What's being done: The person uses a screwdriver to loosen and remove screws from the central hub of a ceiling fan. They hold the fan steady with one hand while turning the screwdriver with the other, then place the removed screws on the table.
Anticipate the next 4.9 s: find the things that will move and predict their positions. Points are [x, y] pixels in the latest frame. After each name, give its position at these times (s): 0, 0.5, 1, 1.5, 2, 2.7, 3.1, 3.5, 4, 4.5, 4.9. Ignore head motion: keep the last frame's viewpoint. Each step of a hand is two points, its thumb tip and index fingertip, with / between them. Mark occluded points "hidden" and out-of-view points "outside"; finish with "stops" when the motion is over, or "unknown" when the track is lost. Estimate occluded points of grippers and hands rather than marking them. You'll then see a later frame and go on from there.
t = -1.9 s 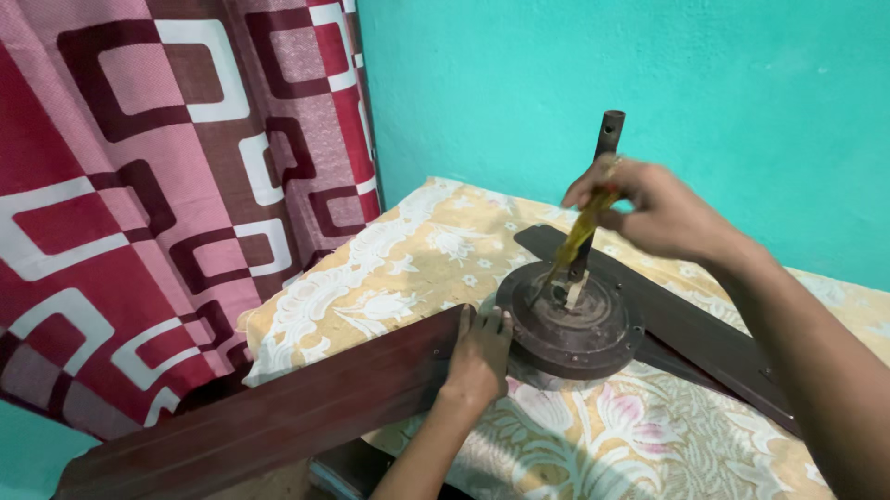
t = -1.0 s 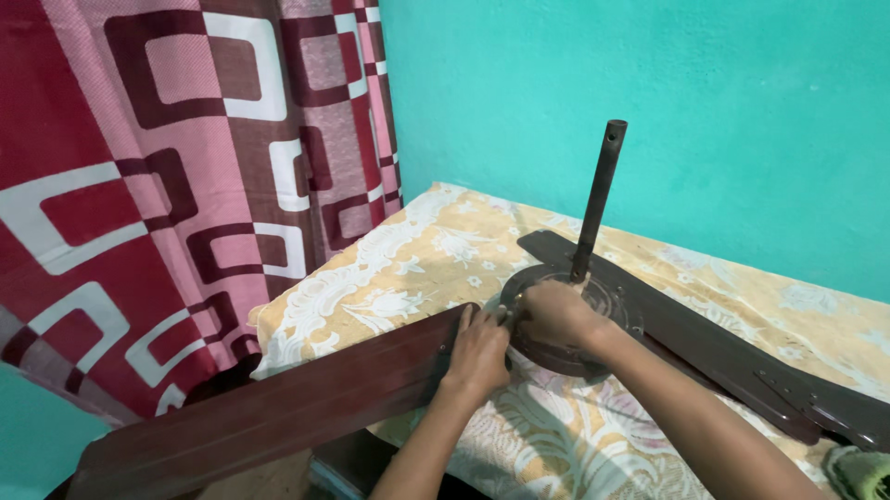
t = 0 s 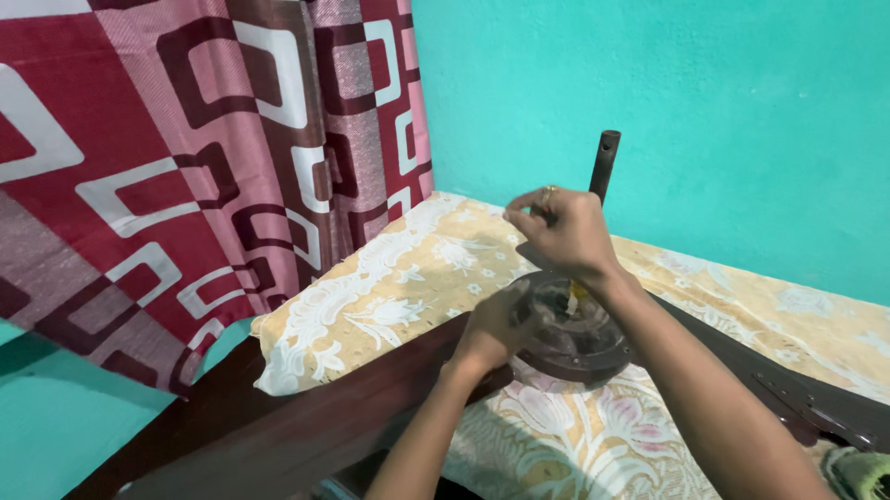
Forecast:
yellow-handled screwdriver: [576, 293] [546, 226] [533, 258] [541, 259] [541, 264] [539, 258] [529, 259] [530, 253] stops
left hand: [543, 315]/[530, 288] [547, 288]/[550, 276] [527, 283]/[534, 268] [525, 289]/[541, 253] [523, 289]/[540, 255] [533, 291]/[541, 264] [536, 276]/[530, 269] [537, 258]/[537, 237] [531, 248]/[526, 221] [522, 252]/[529, 227] [525, 250]/[527, 229]
right hand: [514, 215]/[516, 212] [513, 191]/[521, 183] [519, 234]/[523, 206] [530, 231]/[546, 217] [530, 229]/[549, 216] [525, 232]/[548, 217] [522, 239]/[526, 198] [522, 218]/[546, 200] [522, 203]/[529, 194] [526, 208]/[524, 191] [529, 201]/[529, 181]

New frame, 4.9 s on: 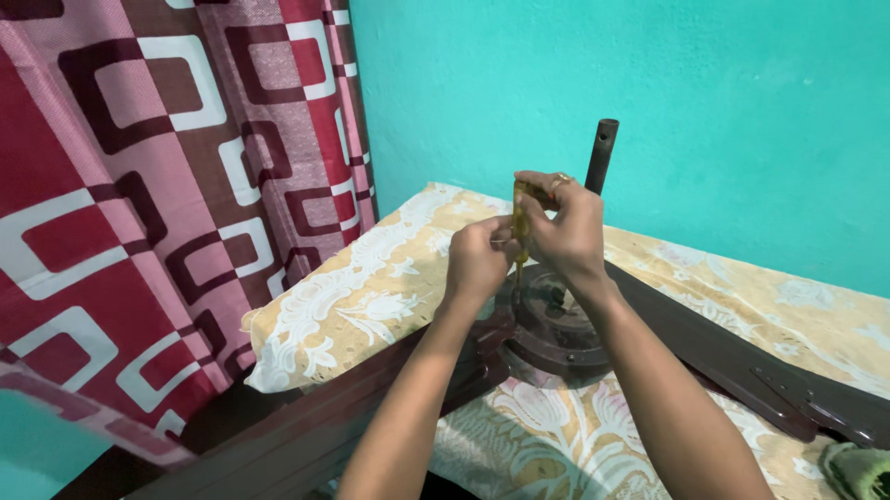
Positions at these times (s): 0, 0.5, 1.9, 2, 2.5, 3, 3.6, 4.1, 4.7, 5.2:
left hand: [518, 242]/[520, 221] [519, 242]/[522, 218] [526, 248]/[522, 222] [523, 246]/[523, 222] [526, 339]/[489, 265] [528, 380]/[487, 304] [514, 388]/[485, 306] [509, 386]/[487, 311] [514, 386]/[485, 307] [512, 387]/[485, 314]
right hand: [520, 192]/[520, 171] [524, 192]/[527, 171] [514, 201]/[506, 188] [518, 201]/[501, 182] [533, 197]/[545, 161] [521, 192]/[530, 175] [531, 195]/[517, 182] [520, 187]/[531, 172] [520, 190]/[526, 175] [522, 195]/[519, 169]

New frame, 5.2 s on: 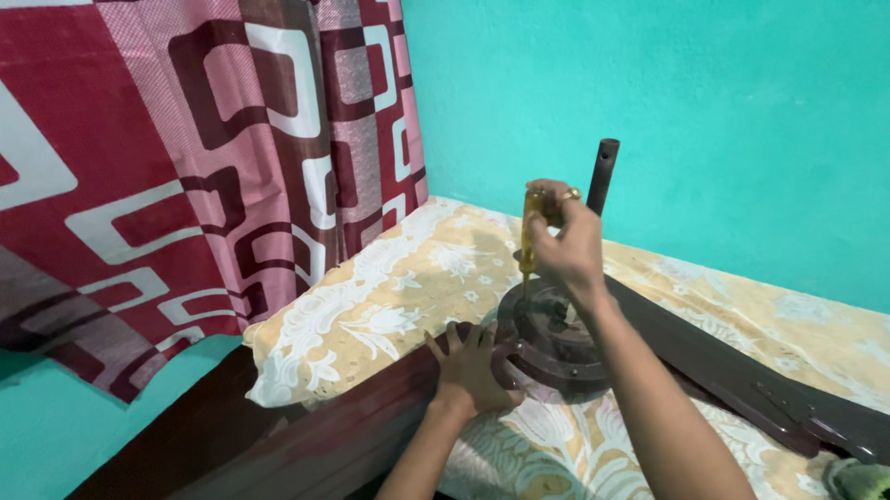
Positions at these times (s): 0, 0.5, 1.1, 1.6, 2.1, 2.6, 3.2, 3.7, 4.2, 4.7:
yellow-handled screwdriver: [527, 253] [522, 253] [532, 254] [526, 254] hidden hidden [598, 311] [598, 323] [597, 336] [597, 352]
dark brown fan blade: [325, 442] [325, 438] [325, 451] [325, 447] [321, 453] [319, 454] [319, 451] [339, 443] [385, 427] [451, 309]
ceiling fan motor hub with rod: [560, 339] [560, 339] [560, 339] [560, 339] [560, 339] [560, 339] [560, 339] [560, 339] [560, 339] [581, 348]
left hand: [519, 404]/[492, 329] [520, 404]/[492, 324] [520, 404]/[491, 323] [521, 403]/[492, 321] [522, 400]/[489, 320] [523, 402]/[504, 325] [520, 399]/[493, 325] [513, 365]/[495, 340] [547, 328]/[528, 300] [658, 245]/[640, 206]
right hand: [532, 212]/[529, 186] [520, 227]/[514, 183] [524, 216]/[538, 178] [519, 215]/[528, 192] [472, 310]/[463, 300] [462, 335]/[448, 325] [516, 340]/[519, 339] [609, 338]/[609, 336] [653, 365]/[644, 348] [572, 287]/[566, 284]

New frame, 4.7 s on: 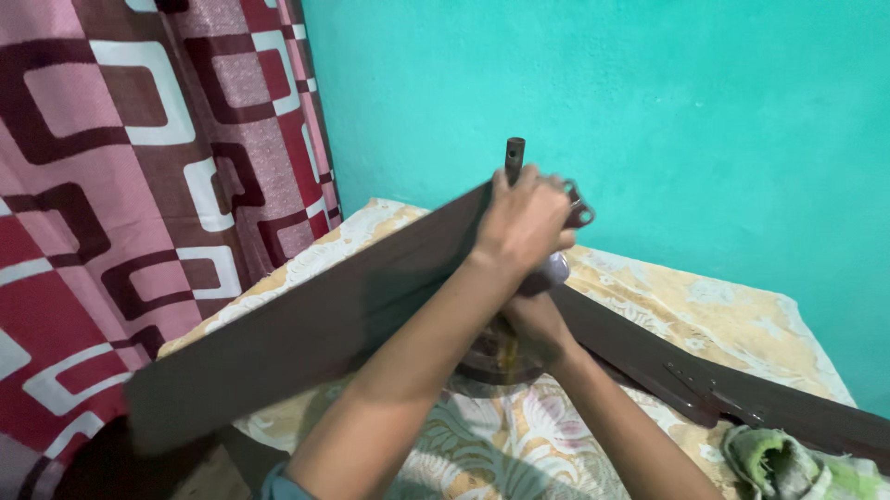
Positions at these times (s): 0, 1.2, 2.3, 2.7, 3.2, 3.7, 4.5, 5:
yellow-handled screwdriver: [509, 347] [606, 343] [661, 356] [600, 318] [578, 390] [573, 368] [603, 275] [594, 274]
dark brown fan blade: [348, 317] [593, 268] [591, 309] [562, 278] stops
ceiling fan motor hub with rod: [498, 344] [493, 332] [493, 334] [490, 332] [490, 331] [484, 335] [476, 336] [476, 332]
left hand: [561, 241]/[544, 206] [510, 255]/[502, 256] [508, 275]/[497, 268] [518, 275]/[496, 273] [510, 276]/[496, 280] [490, 279]/[496, 278] [520, 328]/[468, 259] [519, 327]/[469, 260]
right hand: [481, 286]/[480, 283] [660, 295]/[661, 302] [710, 320]/[744, 322] [631, 277]/[629, 275] [550, 309]/[559, 335] [542, 336]/[554, 358] [613, 243]/[643, 217] [601, 237]/[627, 217]

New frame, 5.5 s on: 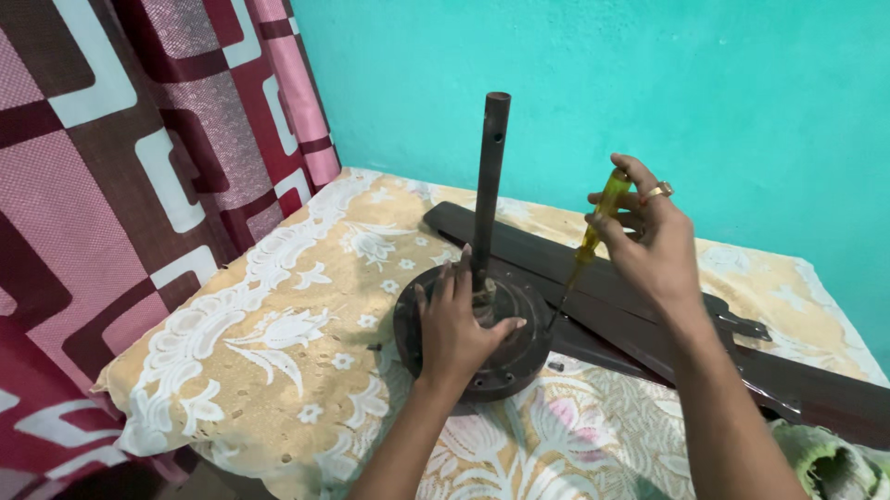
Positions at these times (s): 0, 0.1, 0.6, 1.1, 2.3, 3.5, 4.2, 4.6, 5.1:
yellow-handled screwdriver: [587, 247] [592, 244] [580, 247] [600, 225] [573, 236] [585, 250] [599, 257] [588, 250] [585, 258]
left hand: [523, 325]/[463, 246] [523, 323]/[465, 246] [548, 290]/[514, 242] [603, 227]/[604, 209] [571, 224]/[569, 215] [514, 350]/[506, 305] [544, 345]/[539, 307] [543, 345]/[533, 312] [521, 333]/[525, 309]
right hand: [593, 209]/[616, 155] [593, 214]/[620, 161] [586, 203]/[595, 167] [603, 186]/[612, 172] [574, 200]/[596, 166] [600, 186]/[602, 169] [610, 198]/[598, 182] [610, 187]/[609, 164] [612, 190]/[626, 156]

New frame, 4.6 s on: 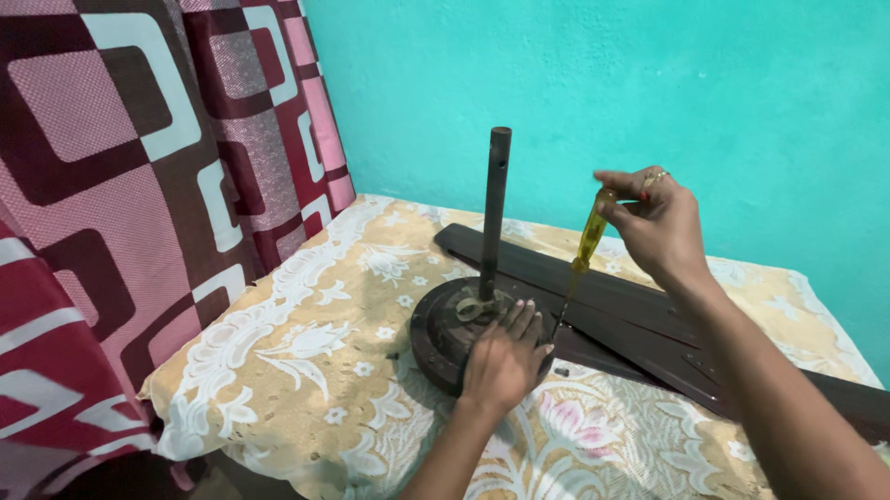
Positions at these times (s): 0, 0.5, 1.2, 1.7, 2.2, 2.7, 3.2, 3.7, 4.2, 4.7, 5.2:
left hand: [547, 348]/[537, 318] [526, 337]/[530, 315] [522, 341]/[529, 315] [526, 339]/[529, 318] [531, 338]/[533, 318] [528, 339]/[531, 320] [527, 338]/[532, 318] [530, 339]/[532, 317] [529, 337]/[530, 316] [534, 337]/[533, 316] [476, 288]/[458, 275]
right hand: [599, 203]/[597, 183] [599, 205]/[610, 177] [553, 217]/[573, 191] [578, 210]/[591, 187] [595, 200]/[594, 182] [593, 194]/[589, 183] [578, 213]/[582, 187] [575, 267]/[570, 270] [555, 336]/[562, 327] [573, 334]/[580, 335] [536, 308]/[558, 317]

